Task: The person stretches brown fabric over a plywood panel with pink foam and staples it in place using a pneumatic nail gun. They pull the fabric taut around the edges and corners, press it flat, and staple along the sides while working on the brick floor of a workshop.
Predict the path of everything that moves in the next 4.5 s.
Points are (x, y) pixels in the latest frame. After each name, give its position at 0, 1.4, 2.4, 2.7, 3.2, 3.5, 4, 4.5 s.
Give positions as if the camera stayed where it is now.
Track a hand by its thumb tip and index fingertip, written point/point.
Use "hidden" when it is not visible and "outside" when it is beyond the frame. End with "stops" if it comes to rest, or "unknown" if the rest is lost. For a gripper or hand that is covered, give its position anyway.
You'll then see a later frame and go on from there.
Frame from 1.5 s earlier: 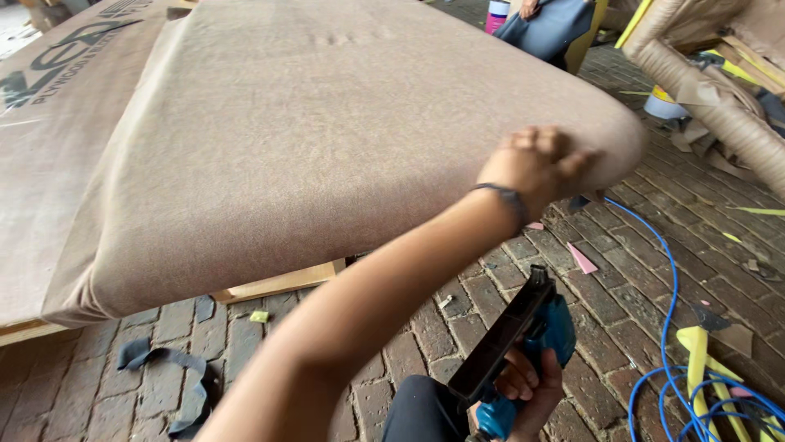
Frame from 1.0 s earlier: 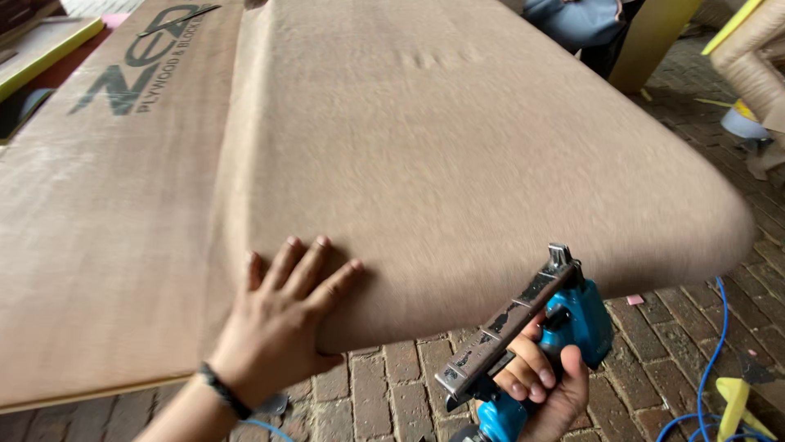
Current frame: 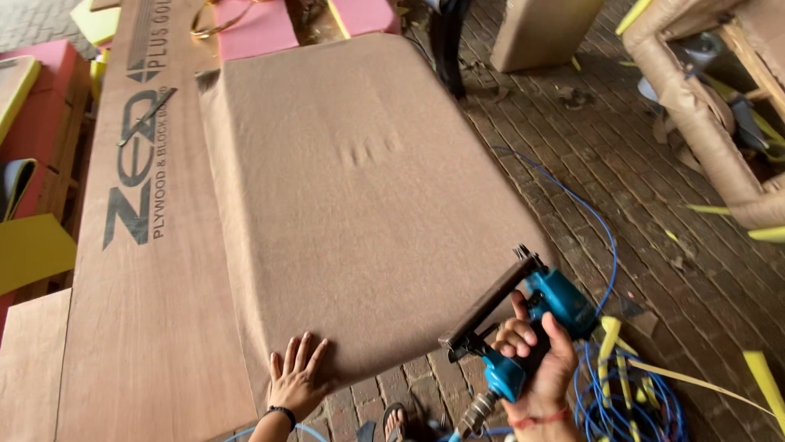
blue pneumatic staple gun: (530, 325) (596, 192) (495, 182) (498, 189) (544, 178) (548, 160) (523, 142) (465, 170)
left hand: (336, 385)/(323, 341) (466, 292)/(447, 257) (384, 312)/(351, 287) (387, 317)/(355, 290) (381, 322)/(349, 296) (397, 309)/(359, 292) (428, 300)/(403, 283) (354, 314)/(323, 295)
right hand: (551, 316)/(514, 297) (612, 184)/(579, 185) (502, 167)/(478, 175) (506, 173)/(481, 180) (551, 162)/(526, 167) (555, 146)/(530, 153) (530, 126)/(506, 135) (469, 157)/(448, 166)

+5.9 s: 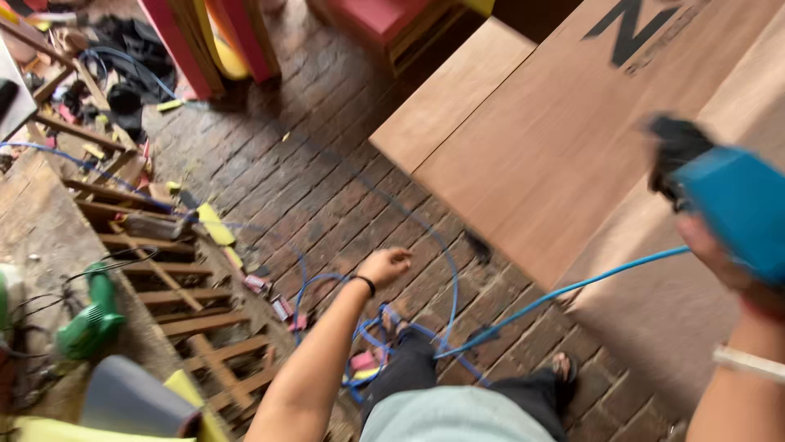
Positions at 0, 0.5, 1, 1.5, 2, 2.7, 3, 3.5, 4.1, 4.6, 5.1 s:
blue pneumatic staple gun: (730, 203) (412, 165) (485, 82) outside outside outside outside outside outside outside outside
brown upholstery fabric: (687, 307) (687, 307) (687, 307) (687, 307) (687, 307) (687, 307) (687, 307) (687, 307) (687, 307) outside outside
left hand: (412, 267)/(412, 255) (355, 228)/(360, 218) (358, 140)/(364, 134) (403, 76)/(414, 76) (403, 26)/(416, 32) outside outside outside outside outside outside
right hand: (658, 219)/(681, 182) (445, 207)/(460, 195) (487, 133)/(513, 113) (478, 81)/(518, 75) (437, 64)/(474, 73) (579, 34)/(613, 44) (643, 1)/(675, 14) (662, 48)/(686, 68) (720, 42)/(733, 45) outside outside

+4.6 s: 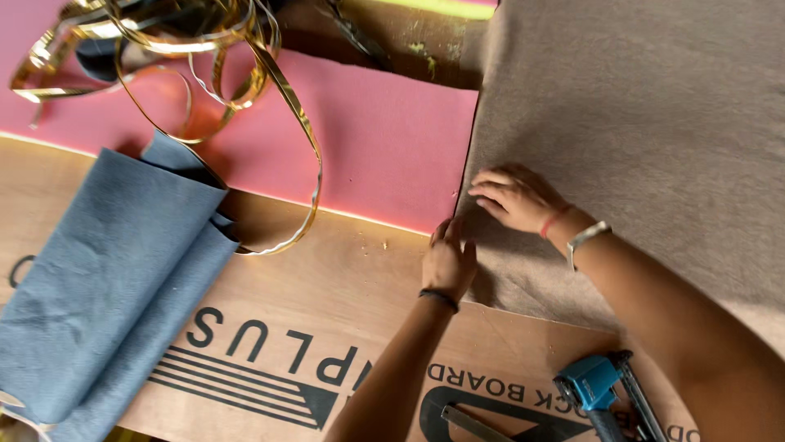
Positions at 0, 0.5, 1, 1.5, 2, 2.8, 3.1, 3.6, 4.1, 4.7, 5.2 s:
brown upholstery fabric: (644, 147) (582, 126) (572, 105) (588, 166) (588, 166) (578, 185) (578, 209) (574, 218) (581, 229) stops
left hand: (467, 239)/(458, 217) (465, 220)/(447, 221) (453, 226)/(441, 220) (415, 176)/(394, 140) (435, 184)/(427, 146) (441, 276)/(421, 267) (446, 254)/(443, 261) (454, 248)/(446, 246) (459, 256)/(457, 216) (452, 258)/(443, 259) (445, 260)/(441, 257)
right hand: (480, 201)/(474, 192) (451, 207)/(453, 197) (458, 137)/(463, 133) (513, 144)/(551, 115) (436, 146)/(478, 106) (463, 186)/(476, 142) (451, 304)/(458, 270) (448, 286)/(443, 282) (442, 275)/(439, 268) (450, 290)/(444, 281) (448, 292)/(443, 284)

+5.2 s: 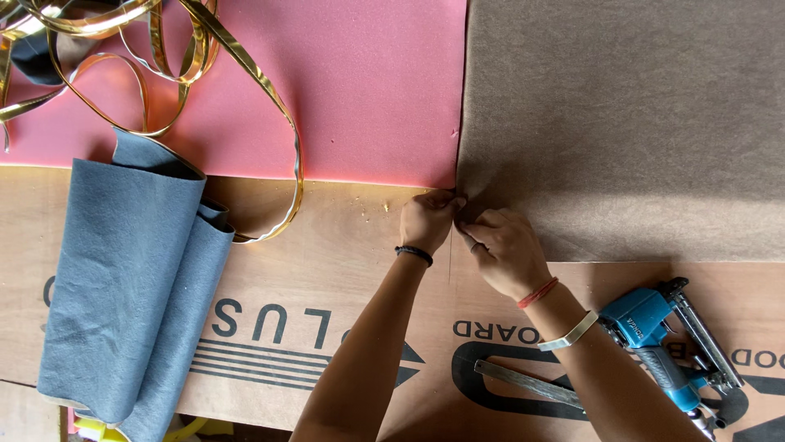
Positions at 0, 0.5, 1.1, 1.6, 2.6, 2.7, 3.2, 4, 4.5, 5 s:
blue pneumatic staple gun: (665, 344) (665, 344) (665, 344) (645, 325) (478, 242) (471, 243) (595, 284) outside outside outside
brown upholstery fabric: (626, 129) (628, 128) (656, 130) (679, 132) (678, 127) (675, 128) (756, 97) (756, 97) (756, 97) outside
left hand: (462, 200)/(457, 197) (452, 198)/(447, 192) (461, 194)/(475, 156) (467, 192)/(481, 158) (472, 197)/(492, 158) (469, 197)/(491, 157) (460, 201)/(471, 157) (695, 151)/(680, 87) outside outside
right hand: (468, 235)/(461, 227) (460, 231)/(456, 218) (542, 262)/(528, 246) (600, 331)/(638, 310) (477, 236)/(480, 240) (469, 236)/(474, 242) (556, 275)/(573, 268) outside outside outside

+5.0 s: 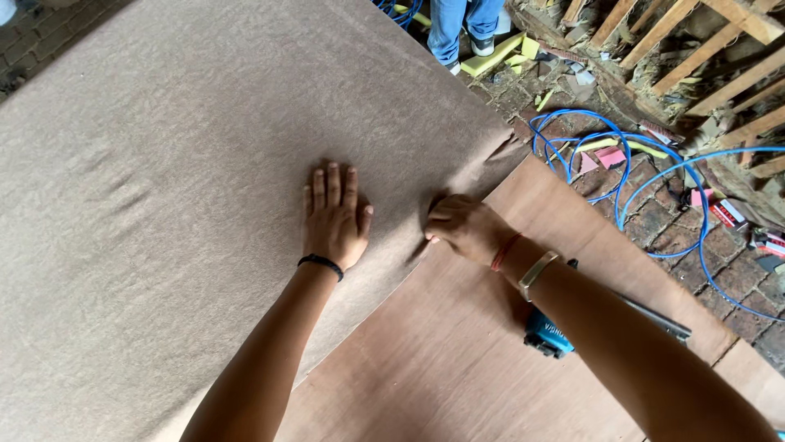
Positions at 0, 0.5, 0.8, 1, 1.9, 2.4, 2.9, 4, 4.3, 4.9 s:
blue pneumatic staple gun: (564, 329) (564, 329) (564, 329) (564, 329) (564, 329) (564, 329) (564, 329) (564, 329) (564, 329) (588, 330)
brown upholstery fabric: (227, 184) (209, 192) (199, 213) (196, 216) (176, 204) (200, 195) (229, 228) (231, 201) (230, 206) (232, 193)
left hand: (371, 205)/(351, 165) (404, 194)/(382, 155) (315, 343)/(294, 320) (279, 358)/(258, 340) (255, 366)/(249, 371) (277, 375)/(271, 367) (224, 326)/(215, 299) (456, 174)/(468, 139) (451, 181)/(469, 145) (449, 185)/(473, 148)
right hand: (439, 236)/(430, 234) (433, 222)/(423, 217) (356, 299)/(339, 271) (306, 342)/(288, 316) (288, 326)/(287, 329) (297, 336)/(290, 337) (301, 345)/(290, 348) (451, 245)/(432, 236) (492, 224)/(476, 211) (567, 355)/(586, 297)

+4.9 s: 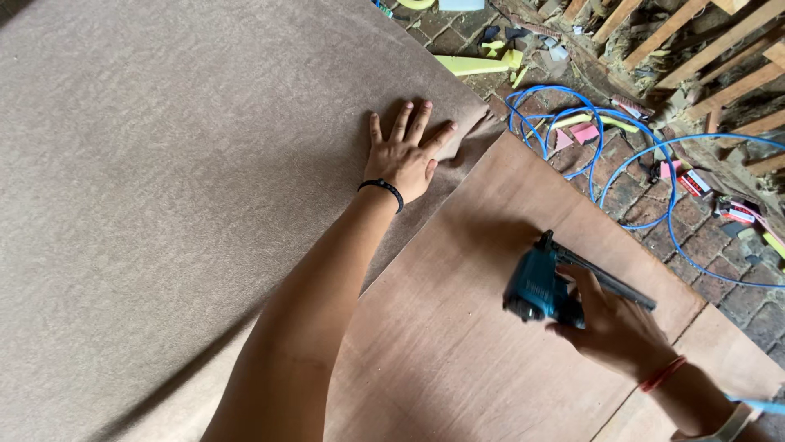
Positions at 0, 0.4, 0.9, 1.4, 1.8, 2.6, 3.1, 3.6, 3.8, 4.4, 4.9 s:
blue pneumatic staple gun: (567, 292) (489, 155) (467, 165) (451, 179) (438, 196) (494, 224) (494, 224) (497, 217) (481, 204) (425, 223) (451, 216)
brown upholstery fabric: (208, 178) (213, 184) (213, 192) (199, 210) (197, 223) (164, 239) (174, 222) (176, 214) (173, 217) (170, 233) (156, 244)
left hand: (430, 161)/(453, 124) (432, 161)/(445, 117) (438, 160)/(448, 114) (406, 185)/(419, 145) (402, 186)/(406, 143) (313, 202)/(297, 165) (376, 220)/(388, 182) (378, 219)/(396, 178) (378, 218)/(393, 176) (378, 215)/(395, 169) (311, 233)/(299, 187)
right hand: (548, 319)/(564, 263) (491, 178)/(499, 184) (480, 185)/(491, 192) (463, 195)/(476, 207) (444, 212)/(459, 223) (352, 231)/(360, 246) (378, 261)/(384, 288) (466, 253)/(498, 197) (470, 238)/(493, 205) (417, 239)/(434, 245) (444, 244)/(461, 224)

